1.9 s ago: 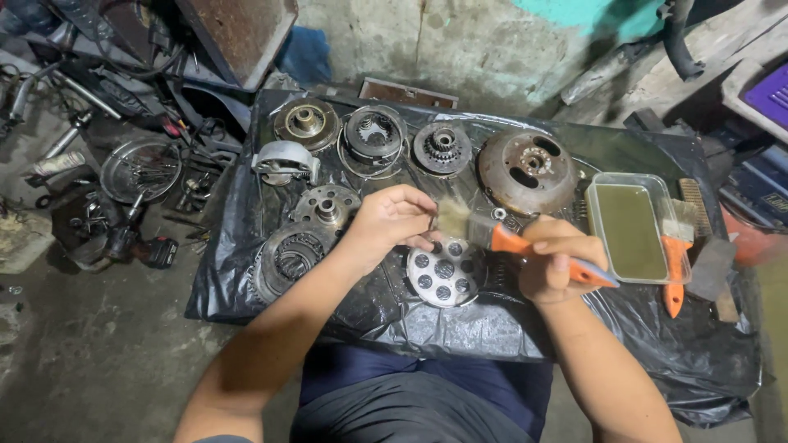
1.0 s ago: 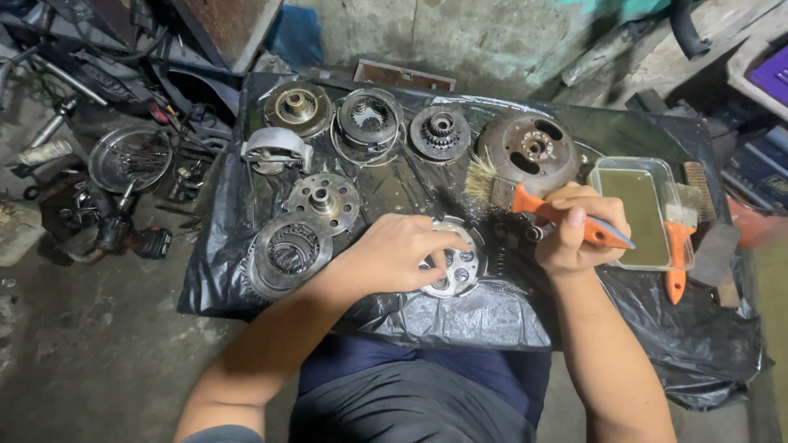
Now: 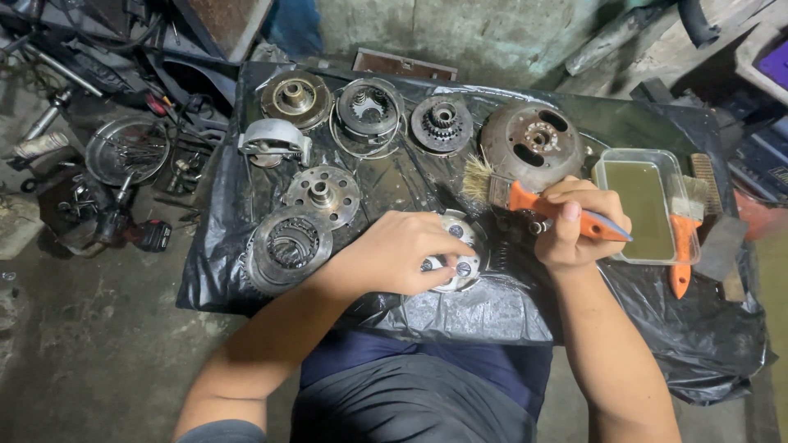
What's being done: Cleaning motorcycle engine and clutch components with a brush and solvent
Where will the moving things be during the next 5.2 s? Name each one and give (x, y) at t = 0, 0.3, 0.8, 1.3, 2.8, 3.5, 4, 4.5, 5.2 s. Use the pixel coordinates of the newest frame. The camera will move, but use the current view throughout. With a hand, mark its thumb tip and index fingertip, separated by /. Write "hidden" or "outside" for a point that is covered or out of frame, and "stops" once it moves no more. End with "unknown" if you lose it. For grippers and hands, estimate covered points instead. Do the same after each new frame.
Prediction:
orange-handled paintbrush: (529, 202) (533, 201) (634, 165) (631, 160) (685, 159) (689, 173) (684, 171) (687, 173) (680, 172)
small dark coil spring: hidden hidden hidden hidden (481, 200) (478, 197) (462, 199) (462, 203) (468, 205)
left hand: (453, 273)/(471, 258) (448, 276)/(466, 262) (450, 269)/(466, 263) (455, 255)/(467, 254) (483, 204)/(512, 192) (491, 212)/(503, 190) (470, 210)/(475, 185) (479, 218)/(484, 205) (479, 208)/(486, 192)
right hand: (573, 202)/(564, 204) (580, 202)/(570, 203) (691, 183)/(676, 178) (676, 170)/(665, 168) (757, 148)/(731, 164) (744, 140)/(746, 157) (740, 138)/(740, 159) (738, 143)/(752, 165) (730, 137)/(736, 164)

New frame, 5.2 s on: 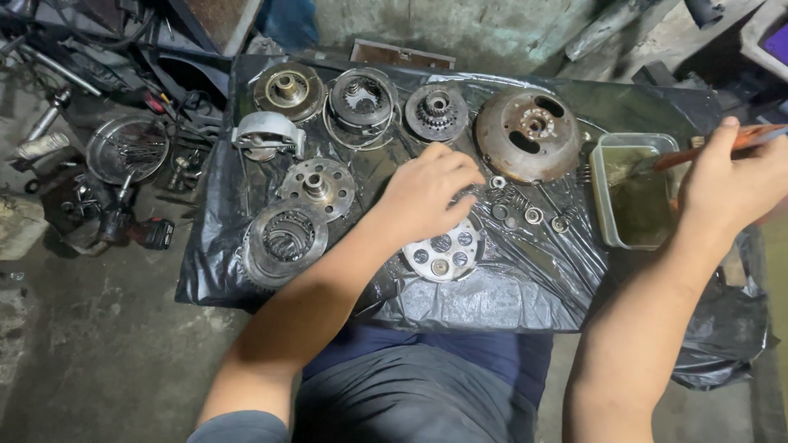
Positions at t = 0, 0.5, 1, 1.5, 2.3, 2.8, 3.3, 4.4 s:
orange-handled paintbrush: (681, 156) (677, 155) (678, 154) (685, 156) (679, 154) (679, 154) (687, 147) (532, 169)
small dark coil spring: (464, 194) (477, 205) (490, 216) (478, 189) (433, 182) (440, 171) (431, 164) (422, 142)
left hand: (475, 198)/(482, 181) (495, 209)/(502, 201) (501, 222)/(495, 210) (497, 194)/(493, 184) (450, 186)/(460, 175) (447, 183)/(453, 168) (444, 175)/(449, 160) (428, 153)/(439, 132)
right hand: (733, 119)/(739, 146) (729, 118)/(729, 142) (730, 118)/(732, 143) (743, 115)/(747, 141) (722, 114)/(724, 137) (724, 114)/(724, 136) (736, 110)/(729, 136) (576, 175)/(559, 166)

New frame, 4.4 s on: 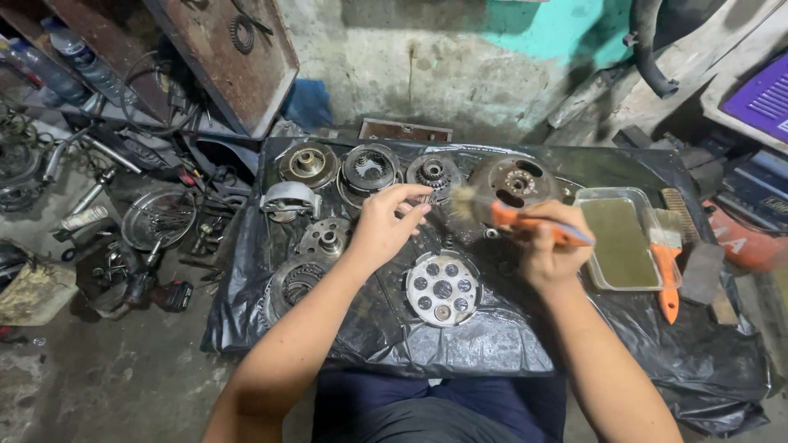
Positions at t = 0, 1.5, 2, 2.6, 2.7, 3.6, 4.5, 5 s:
orange-handled paintbrush: (511, 218) (492, 217) (493, 211) stops
right hand: (546, 221)/(533, 215) (518, 223)/(509, 219) (521, 215)/(511, 212) (524, 221)/(511, 214) (525, 223)/(510, 216) (525, 228)/(511, 220) (509, 218)/(499, 215) (513, 213)/(501, 213)

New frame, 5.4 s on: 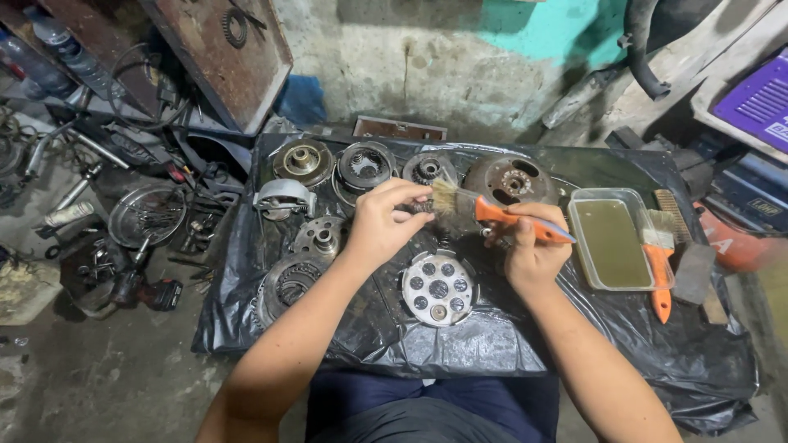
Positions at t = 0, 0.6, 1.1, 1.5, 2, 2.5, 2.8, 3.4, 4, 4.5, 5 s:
left hand: (429, 215)/(434, 191) (426, 202)/(429, 184) (419, 196)/(428, 181) (429, 209)/(430, 182) (430, 208)/(429, 183) (428, 201)/(429, 182) (421, 193)/(429, 181) (425, 198)/(427, 180) (422, 198)/(425, 185) (422, 198)/(426, 185) (430, 215)/(428, 186)
right hand: (513, 216)/(504, 215) (523, 224)/(510, 216) (499, 226)/(492, 221) (506, 215)/(496, 213) (528, 208)/(511, 206) (529, 213)/(515, 206) (521, 210)/(509, 205) (527, 219)/(512, 209) (511, 210)/(499, 206) stops

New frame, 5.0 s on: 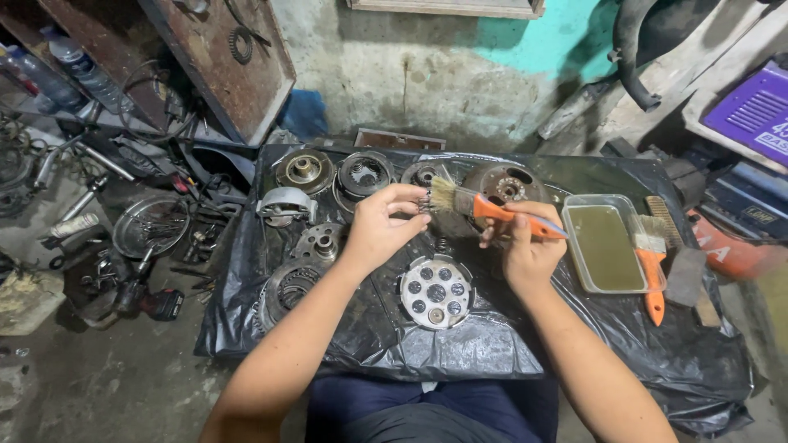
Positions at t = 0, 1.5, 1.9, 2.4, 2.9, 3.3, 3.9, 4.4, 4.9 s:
orange-handled paintbrush: (491, 209) (490, 217) (487, 218) (480, 221) (481, 220) stops
left hand: (427, 220)/(425, 192) (428, 226)/(429, 206) (424, 220)/(423, 197) (418, 216)/(420, 188) (418, 216)/(423, 190) (424, 219)/(424, 182) (423, 217)/(424, 194) (422, 214)/(419, 192) (412, 200)/(420, 185)
right hand: (501, 216)/(491, 214) (510, 217)/(505, 217) (502, 221)/(495, 218) (490, 228)/(486, 224) (494, 225)/(488, 223) (496, 224)/(491, 223) (497, 220)/(490, 219) (510, 221)/(504, 217) (515, 224)/(507, 217)

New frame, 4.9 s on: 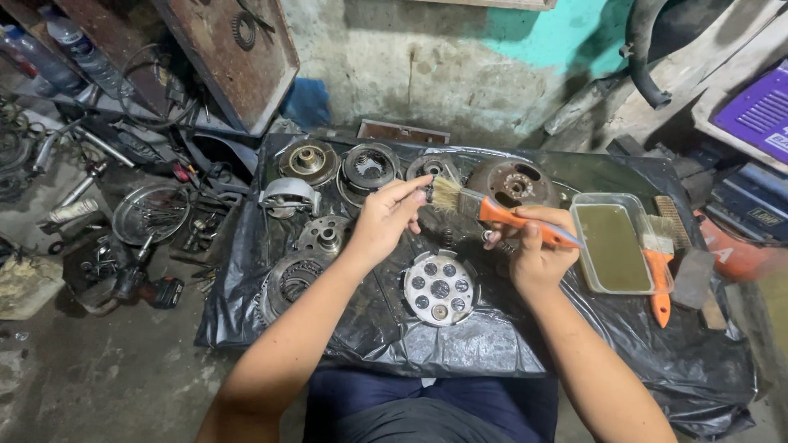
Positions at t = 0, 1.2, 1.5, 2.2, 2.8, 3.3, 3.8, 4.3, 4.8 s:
orange-handled paintbrush: (496, 213) (498, 211) (494, 213) (495, 219) (497, 218) (497, 221) (494, 222) (499, 217) (515, 212)
small dark coil spring: (428, 190) (426, 200) (422, 206) (419, 210) (422, 203) (426, 196) (424, 195) (429, 197) (430, 202)
left hand: (420, 193)/(428, 178) (437, 212)/(435, 192) (432, 214)/(433, 194) (433, 216)/(434, 198) (431, 213)/(433, 187) (427, 202)/(434, 180) (429, 200)/(433, 184) (433, 208)/(431, 188) (438, 213)/(438, 190)
right hand: (527, 221)/(517, 214) (522, 220)/(508, 214) (511, 221)/(502, 215) (516, 227)/(510, 224) (521, 229)/(511, 221) (522, 229)/(514, 224) (520, 234)/(512, 227) (532, 224)/(519, 220) (555, 218)/(545, 216)

